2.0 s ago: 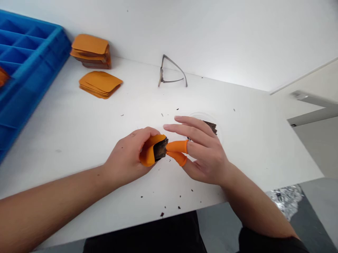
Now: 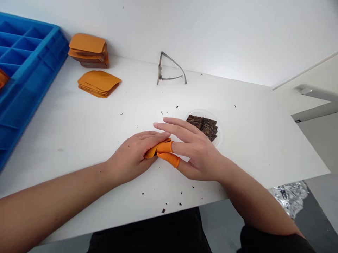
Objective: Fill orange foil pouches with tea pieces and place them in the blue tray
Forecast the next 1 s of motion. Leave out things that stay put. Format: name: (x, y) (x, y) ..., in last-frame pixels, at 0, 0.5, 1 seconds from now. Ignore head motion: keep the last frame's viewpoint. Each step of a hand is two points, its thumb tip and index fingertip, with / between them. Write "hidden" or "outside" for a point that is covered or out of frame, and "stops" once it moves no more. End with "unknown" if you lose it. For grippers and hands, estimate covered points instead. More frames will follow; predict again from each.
orange foil pouch: (152, 151) (155, 147) (159, 133)
left hand: (159, 148)/(173, 138) (161, 151)/(170, 141) (149, 133)/(164, 127)
right hand: (166, 155)/(161, 152) (172, 144)/(163, 142) (171, 138)/(165, 126)

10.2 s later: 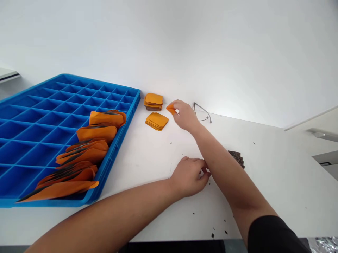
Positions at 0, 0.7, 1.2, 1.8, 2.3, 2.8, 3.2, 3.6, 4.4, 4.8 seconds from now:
orange foil pouch: (157, 119) (156, 118) (158, 117) (157, 118) (195, 122) (223, 155) (214, 147) (213, 145) (211, 161) (214, 162)
left hand: (206, 174)/(208, 174) (202, 172)/(199, 173) (203, 173)/(201, 175) (202, 173)/(199, 176) (205, 163)/(202, 148) (212, 164)/(206, 165) (207, 155)/(202, 163) (210, 153)/(203, 158) (209, 164)/(213, 157) (211, 164)/(218, 163)
right hand: (173, 109)/(169, 110) (157, 122)/(162, 114) (160, 119)/(163, 112) (157, 126)/(162, 119) (191, 130)/(189, 117) (225, 164)/(221, 142) (230, 151)/(224, 148) (224, 156)/(217, 151) (222, 161)/(221, 165) (223, 168)/(223, 154)

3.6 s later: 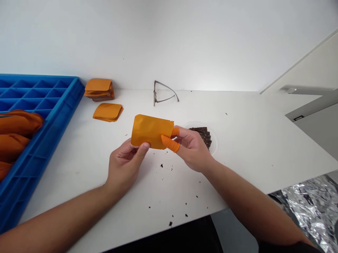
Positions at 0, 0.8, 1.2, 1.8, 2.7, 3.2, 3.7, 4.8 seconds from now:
orange foil pouch: (152, 132) (160, 149) (157, 151) (154, 152) (164, 155) (164, 152) (158, 164) (145, 173)
left hand: (150, 142)/(149, 149) (158, 154)/(160, 144) (155, 155)/(158, 152) (157, 155)/(156, 151) (163, 180)/(150, 135) (165, 175)/(156, 140) (174, 196)/(177, 146) (166, 175)/(158, 168)
right hand: (161, 143)/(158, 138) (174, 146)/(174, 151) (163, 157)/(163, 140) (163, 157)/(159, 155) (163, 160)/(175, 160) (175, 150)/(162, 152) (173, 156)/(157, 164) (167, 160)/(152, 166)

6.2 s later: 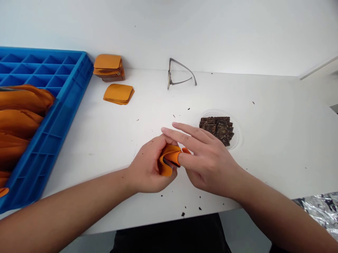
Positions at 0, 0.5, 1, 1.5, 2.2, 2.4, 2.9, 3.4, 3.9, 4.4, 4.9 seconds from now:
orange foil pouch: (168, 160) (173, 156) (174, 153) (173, 156) (176, 159) (177, 160) (180, 159) stops
dark pressed tea piece: hidden hidden hidden hidden hidden hidden hidden (219, 132) (220, 134) (215, 130) (208, 135)
left hand: (171, 166)/(176, 151) (181, 162)/(189, 153) (181, 159)/(180, 156) (183, 161)/(176, 162) (183, 160)/(177, 160) (184, 163)/(177, 160) (189, 170)/(177, 158) (190, 171)/(176, 158) (189, 175)/(178, 160) (187, 176)/(180, 159) (185, 179)/(182, 157)
right hand: (189, 153)/(178, 161) (187, 154)/(178, 162) (187, 152)/(180, 162) (189, 154)/(180, 166) (237, 121)/(225, 122) (229, 128)/(218, 128) (221, 135)/(213, 129) (221, 135)/(213, 130) (228, 134)/(221, 136) (231, 128)/(221, 130) unknown

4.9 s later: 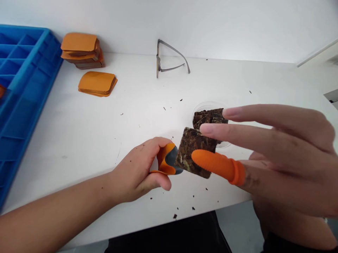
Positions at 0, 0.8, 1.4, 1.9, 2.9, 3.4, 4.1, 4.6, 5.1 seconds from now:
orange foil pouch: (168, 159) (166, 155) (164, 154) (162, 157) (162, 157) (160, 153) (162, 158) (161, 154) (158, 151)
dark pressed tea piece: (201, 130) (182, 145) (180, 148) (180, 144) (179, 148) (175, 144) (183, 151) (178, 143) (170, 145)
left hand: (172, 186)/(172, 156) (181, 173)/(170, 144) (181, 167)/(167, 145) (183, 173)/(168, 142) (168, 168)/(168, 142) (170, 165)/(167, 144) (165, 167)/(165, 141) (165, 160)/(162, 138) (164, 157)/(162, 134)

